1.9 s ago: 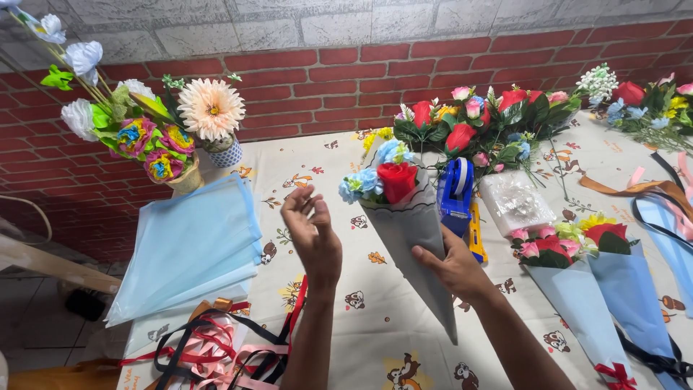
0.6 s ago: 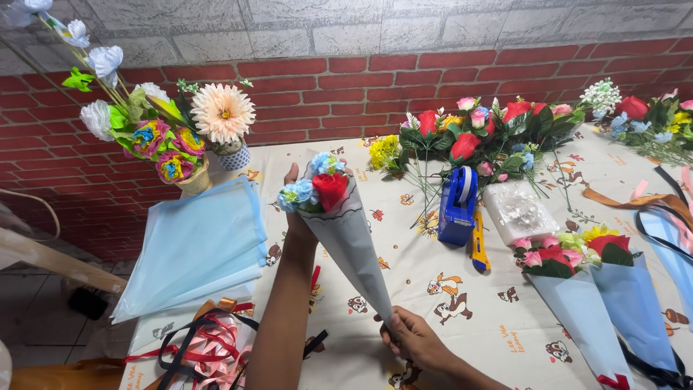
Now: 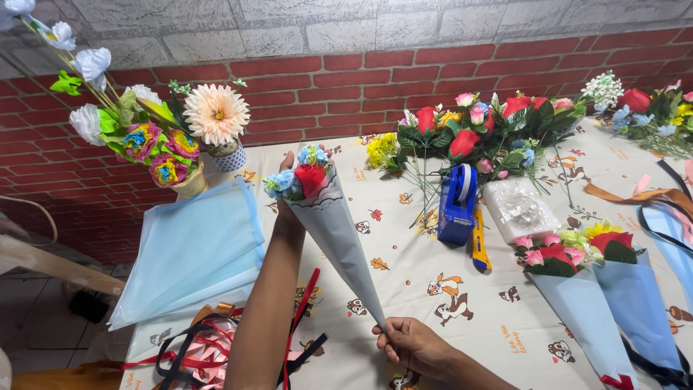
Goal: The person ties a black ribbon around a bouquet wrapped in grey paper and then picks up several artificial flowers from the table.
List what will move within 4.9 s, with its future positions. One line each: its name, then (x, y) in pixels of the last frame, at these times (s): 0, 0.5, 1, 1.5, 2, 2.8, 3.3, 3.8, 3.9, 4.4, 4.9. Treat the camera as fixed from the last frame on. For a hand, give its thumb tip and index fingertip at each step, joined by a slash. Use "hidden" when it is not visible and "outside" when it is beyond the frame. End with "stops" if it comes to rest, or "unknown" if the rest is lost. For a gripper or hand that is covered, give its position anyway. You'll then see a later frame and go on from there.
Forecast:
grey paper-wrapped bouquet: (330, 230) (343, 218) (339, 231) (337, 242) (329, 254) (351, 231) (349, 229) (347, 227) (347, 227) (348, 223) (347, 219)
left hand: (291, 153)/(323, 147) (308, 145)/(347, 150) (293, 147)/(313, 151) (293, 188)/(294, 193) (324, 257)/(320, 262) (342, 226)/(329, 224) (330, 207)/(318, 206) (325, 211)/(315, 204) (324, 211)/(316, 205) (340, 219)/(325, 198) (343, 217)/(324, 201)
right hand: (387, 326)/(374, 333) (386, 313)/(374, 321) (385, 312)/(378, 321) (385, 318)/(372, 324) (378, 335)/(365, 336) (391, 324)/(383, 316) (376, 314)/(378, 293) (374, 312)/(373, 298) (374, 313)/(372, 301) (373, 313)/(367, 302) (372, 314)/(366, 300)

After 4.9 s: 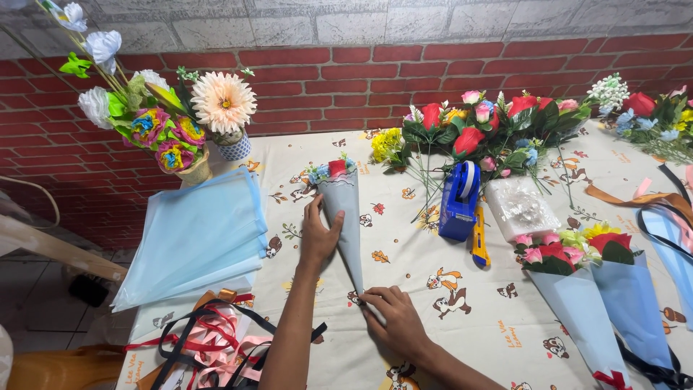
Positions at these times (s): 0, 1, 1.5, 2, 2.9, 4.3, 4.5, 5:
red ribbon: (298, 294) (298, 294) (298, 294) (298, 294) (298, 294) (298, 294) (290, 344) (244, 266)
left hand: (340, 211)/(321, 195) (336, 220)/(323, 195) (334, 208)/(319, 194) (330, 212)/(324, 197) (323, 206)/(316, 197) outside outside (240, 269)/(240, 266)

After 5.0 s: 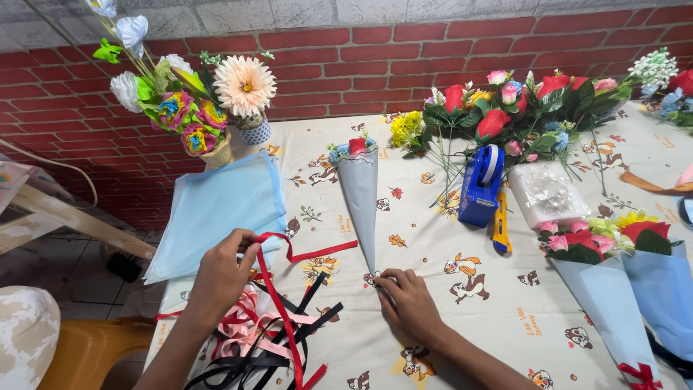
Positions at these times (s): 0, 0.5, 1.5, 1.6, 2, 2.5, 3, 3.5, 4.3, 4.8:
black ribbon: (298, 312) (298, 312) (259, 302) (256, 302) (226, 261) (240, 215) (262, 252) (276, 287) (272, 283) (239, 245)
red ribbon: (261, 244) (248, 253) (246, 248) (237, 264) stops
left hand: (258, 247)/(258, 243) (284, 380)/(288, 378) (238, 272)/(235, 266) (242, 270)/(236, 263) (214, 225)/(224, 213) (216, 163)/(221, 146) (262, 222)/(253, 218) (259, 320)/(260, 314) (271, 273)/(269, 275) (232, 216)/(222, 194)

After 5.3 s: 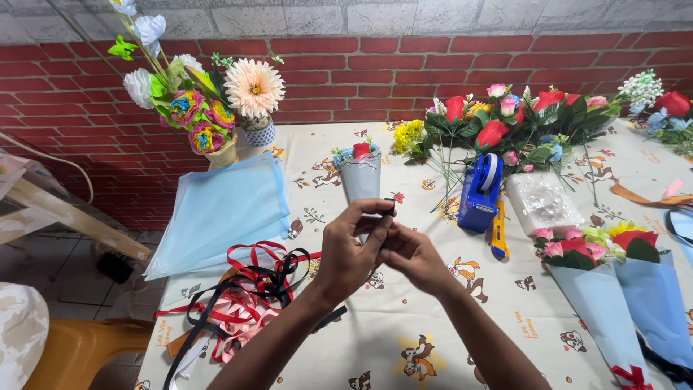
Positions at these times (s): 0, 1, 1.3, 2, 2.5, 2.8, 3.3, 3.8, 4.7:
grey paper-wrapped bouquet: (362, 186) (362, 186) (362, 186) (366, 210) (366, 205) (375, 206) (376, 217) (370, 222) (359, 212)
black ribbon: (384, 219) (438, 226) (431, 216) (439, 236) (448, 242) (450, 260) (450, 264) (347, 245) (390, 254)
left hand: (390, 220)/(391, 206) (336, 272)/(328, 270) (321, 258)/(313, 259) (382, 262)/(364, 255) (363, 256)/(350, 248) (372, 261)/(360, 251) (364, 256)/(373, 268) (355, 246)/(360, 254) (331, 214)/(329, 214)
right hand: (373, 255)/(368, 234) (433, 203)/(426, 209) (428, 207)/(423, 212) (394, 258)/(390, 244) (403, 233)/(403, 235) (387, 233)/(388, 241) (377, 236)/(370, 252) (372, 240)/(374, 245) (418, 256)/(412, 241)

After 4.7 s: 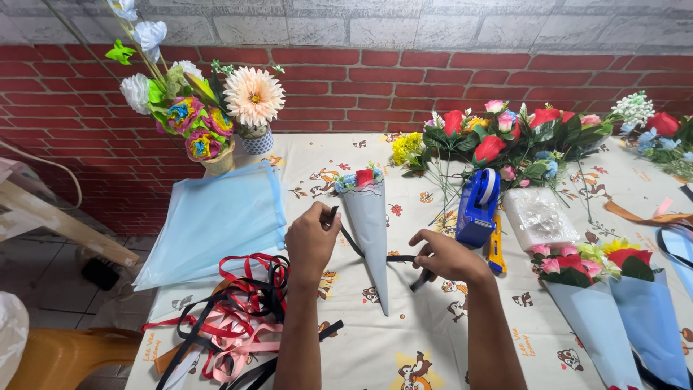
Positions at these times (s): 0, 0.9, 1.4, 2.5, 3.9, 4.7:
black ribbon: (392, 258) (388, 231) (383, 215) (382, 228) (381, 232) (382, 234)
left hand: (336, 216)/(333, 217) (379, 230)/(366, 235) (379, 219)/(368, 205) (387, 233)/(382, 228) stops
right hand: (419, 260)/(413, 246) (391, 222)/(389, 231) (394, 227)/(386, 226) (390, 226)/(388, 225) (388, 226)/(381, 221) (386, 238)/(380, 234)

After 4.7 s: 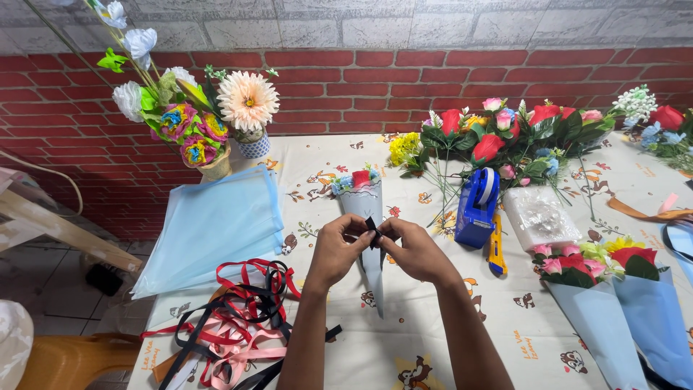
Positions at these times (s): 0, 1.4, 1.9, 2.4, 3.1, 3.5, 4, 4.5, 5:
grey paper-wrapped bouquet: (363, 209) (363, 209) (363, 209) (363, 209) (363, 209) (366, 228) (363, 227) stops
black ribbon: (375, 235) (371, 238) (372, 263) (369, 268) (369, 268) (369, 269) (368, 269) (370, 270) (370, 258)
left hand: (376, 233)/(374, 229) (369, 227)/(370, 223) (315, 248)/(317, 247) (333, 250)/(336, 242) (360, 276)/(358, 266) (354, 281)/(354, 271) (349, 276)/(349, 269) (352, 277)/(348, 273) (360, 243)/(351, 251)
right hand: (380, 239)/(374, 235) (378, 243)/(376, 237) (425, 252)/(427, 250) (414, 241)/(412, 233) (383, 276)/(382, 267) (386, 273)/(387, 271) (389, 274)/(389, 271) (391, 273)/(391, 270) (392, 259)/(400, 266)

